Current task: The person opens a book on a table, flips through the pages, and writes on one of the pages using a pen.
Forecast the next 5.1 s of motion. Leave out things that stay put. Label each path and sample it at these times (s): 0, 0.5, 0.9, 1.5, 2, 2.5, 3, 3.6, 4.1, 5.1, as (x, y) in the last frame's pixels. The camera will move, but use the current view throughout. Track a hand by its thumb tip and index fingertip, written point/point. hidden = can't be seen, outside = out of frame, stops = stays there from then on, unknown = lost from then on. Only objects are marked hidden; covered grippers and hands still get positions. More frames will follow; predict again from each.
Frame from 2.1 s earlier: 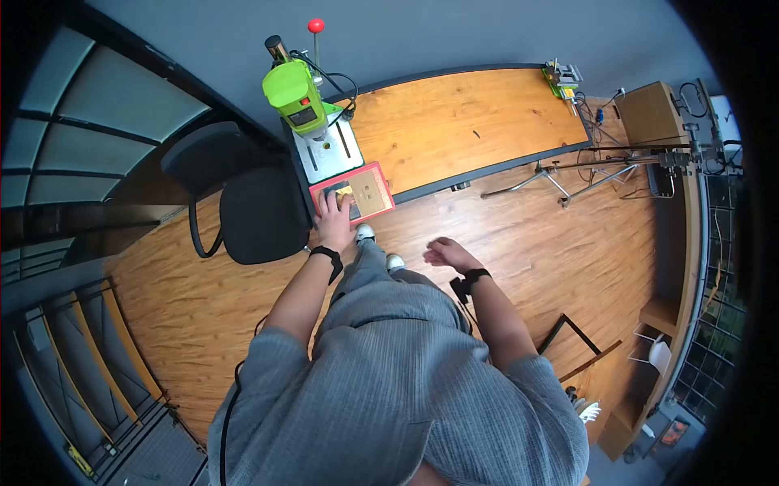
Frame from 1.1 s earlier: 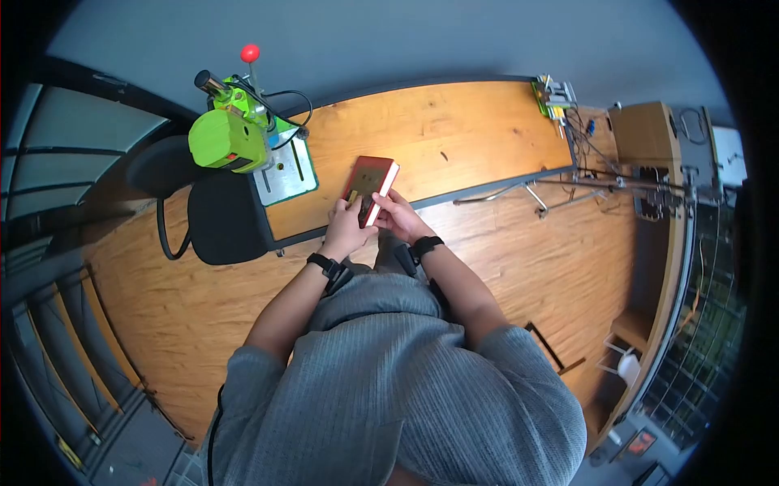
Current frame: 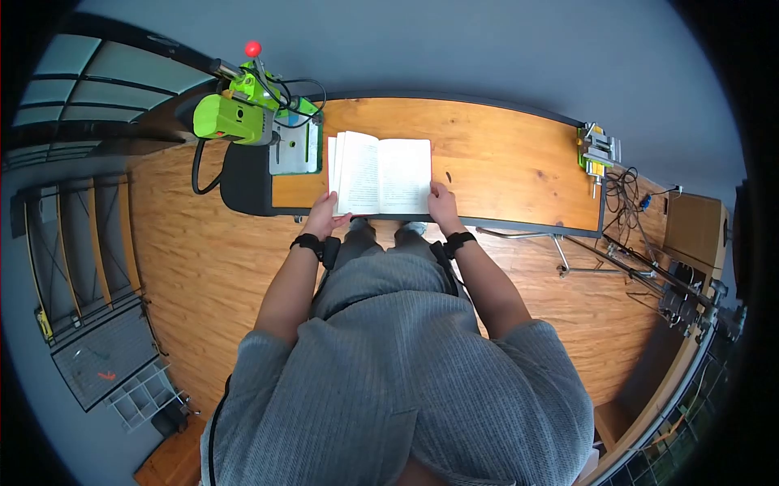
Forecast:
left hand: (334, 191)/(341, 191) (336, 191)/(342, 189) (345, 196)/(349, 193) (348, 194)/(348, 193) (339, 189)/(343, 185) (333, 188)/(330, 184) (326, 179)/(324, 177) (336, 193)/(332, 188) (354, 183)/(350, 178) (328, 193)/(329, 193)
right hand: (429, 192)/(431, 185) (429, 198)/(426, 192) (421, 201)/(422, 197) (427, 200)/(431, 198) (420, 201)/(424, 195) (409, 205)/(420, 199) (355, 210)/(353, 191) (362, 201)/(361, 193) (410, 197)/(416, 189) (407, 191)/(416, 187)

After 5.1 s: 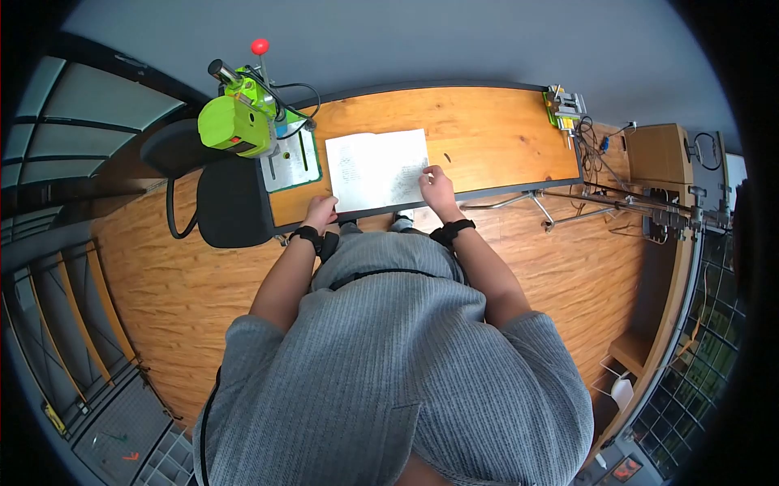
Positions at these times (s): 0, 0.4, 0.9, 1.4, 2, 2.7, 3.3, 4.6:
black pen: (271, 169) (271, 169) (271, 169) (271, 169) (271, 169) (271, 169) (272, 163) (357, 190)
left hand: (335, 197)/(334, 198) (340, 195)/(340, 196) (331, 179)/(346, 184) (339, 182)/(343, 190) (321, 191)/(328, 196) (339, 194)/(335, 181) (353, 207)/(353, 201) (343, 196)/(348, 197)
right hand: (420, 176)/(425, 171) (406, 177)/(414, 168) (376, 222)/(371, 202) (377, 220)/(366, 193) (375, 201)/(366, 184) (285, 193)/(274, 180) (272, 179)/(270, 176) (346, 188)/(351, 185)

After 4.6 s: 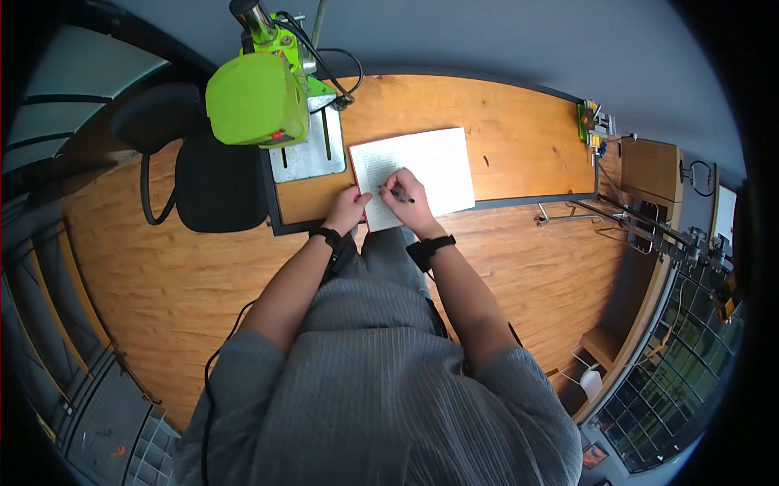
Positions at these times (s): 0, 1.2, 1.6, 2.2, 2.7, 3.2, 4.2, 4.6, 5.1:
black pen: (397, 193) (388, 195) (389, 196) (398, 189) (400, 186) (402, 191) (410, 188) (411, 202) (395, 208)
right hand: (385, 191)/(392, 188) (379, 191)/(385, 187) (379, 194)/(386, 190) (385, 184)/(395, 183) (388, 180)/(396, 178) (388, 183)/(396, 182) (397, 181)/(405, 179) (396, 197)/(402, 194) (385, 206)/(391, 204)

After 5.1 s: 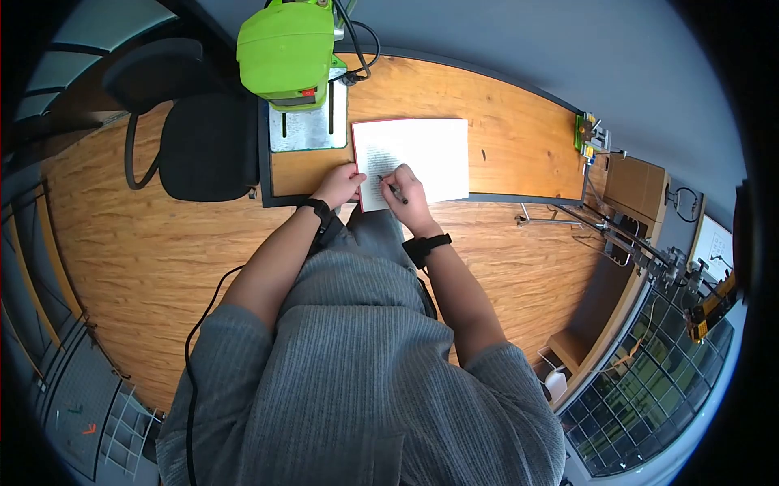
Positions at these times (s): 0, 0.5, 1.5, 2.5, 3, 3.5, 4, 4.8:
black pen: (393, 190) (389, 198) (405, 192) (402, 181) (392, 150) (393, 151) (401, 153) (408, 147)
right hand: (385, 187)/(391, 185) (382, 192)/(387, 189) (398, 186)/(400, 181) (393, 177)/(394, 174) (385, 148)/(383, 143) (386, 148)/(386, 145) (391, 152)/(391, 155) (401, 143)/(398, 141)

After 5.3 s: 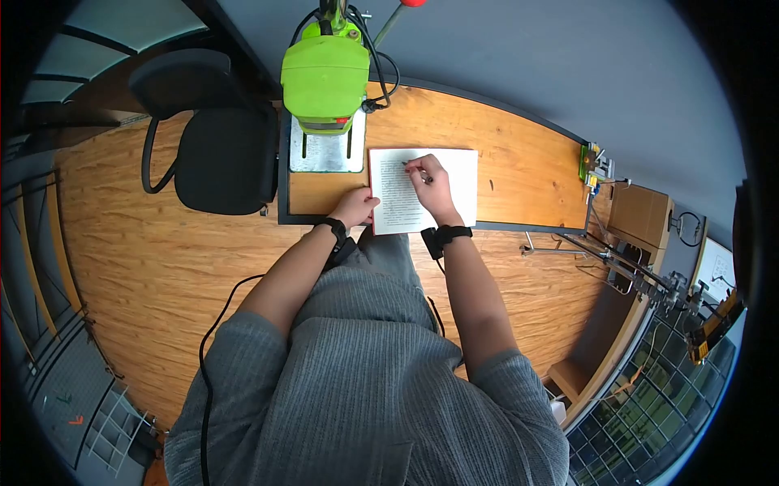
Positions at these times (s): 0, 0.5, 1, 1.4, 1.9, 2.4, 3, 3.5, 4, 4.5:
black pen: (420, 173) (414, 175) (416, 171) (418, 173) (418, 170) (420, 171) (433, 196) (419, 220) (420, 223) (426, 227)
right hand: (413, 170)/(410, 169) (408, 172)/(407, 169) (409, 169)/(407, 168) (410, 169)/(410, 167) (413, 167)/(411, 166) (414, 166)/(412, 166) (427, 189)/(424, 190) (413, 217)/(411, 218) (414, 222)/(412, 220) (419, 224)/(417, 222)

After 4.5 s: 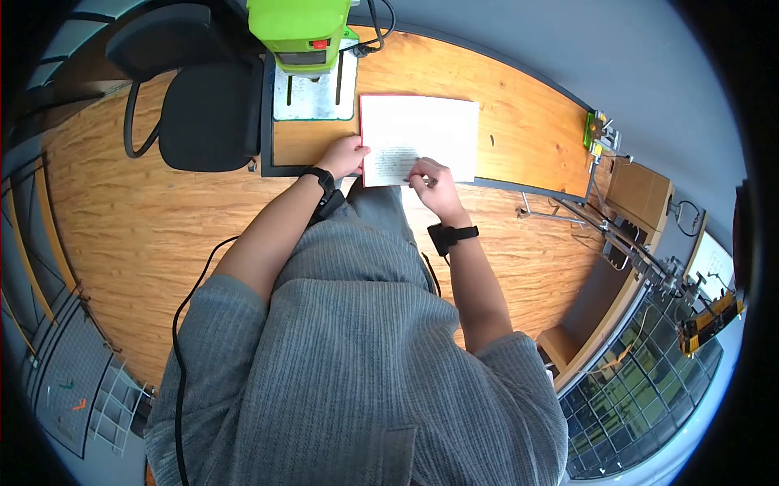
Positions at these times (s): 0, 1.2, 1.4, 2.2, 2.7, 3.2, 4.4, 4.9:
black pen: (421, 180) (426, 171) (426, 172) (427, 172) (425, 175) (424, 177) (437, 181) (435, 185)
left hand: (369, 147)/(372, 149) (369, 149)/(372, 150) (369, 148)/(371, 150) (370, 149)/(372, 149) (369, 148)/(371, 149) (369, 148)/(371, 148) (358, 134)/(357, 140) (357, 135)/(355, 139)
right hand: (414, 176)/(411, 174) (419, 165)/(419, 164) (420, 166)/(420, 165) (421, 166)/(421, 165) (419, 169)/(419, 168) (420, 170)/(418, 169) (433, 173)/(432, 171) (431, 179)/(433, 180)

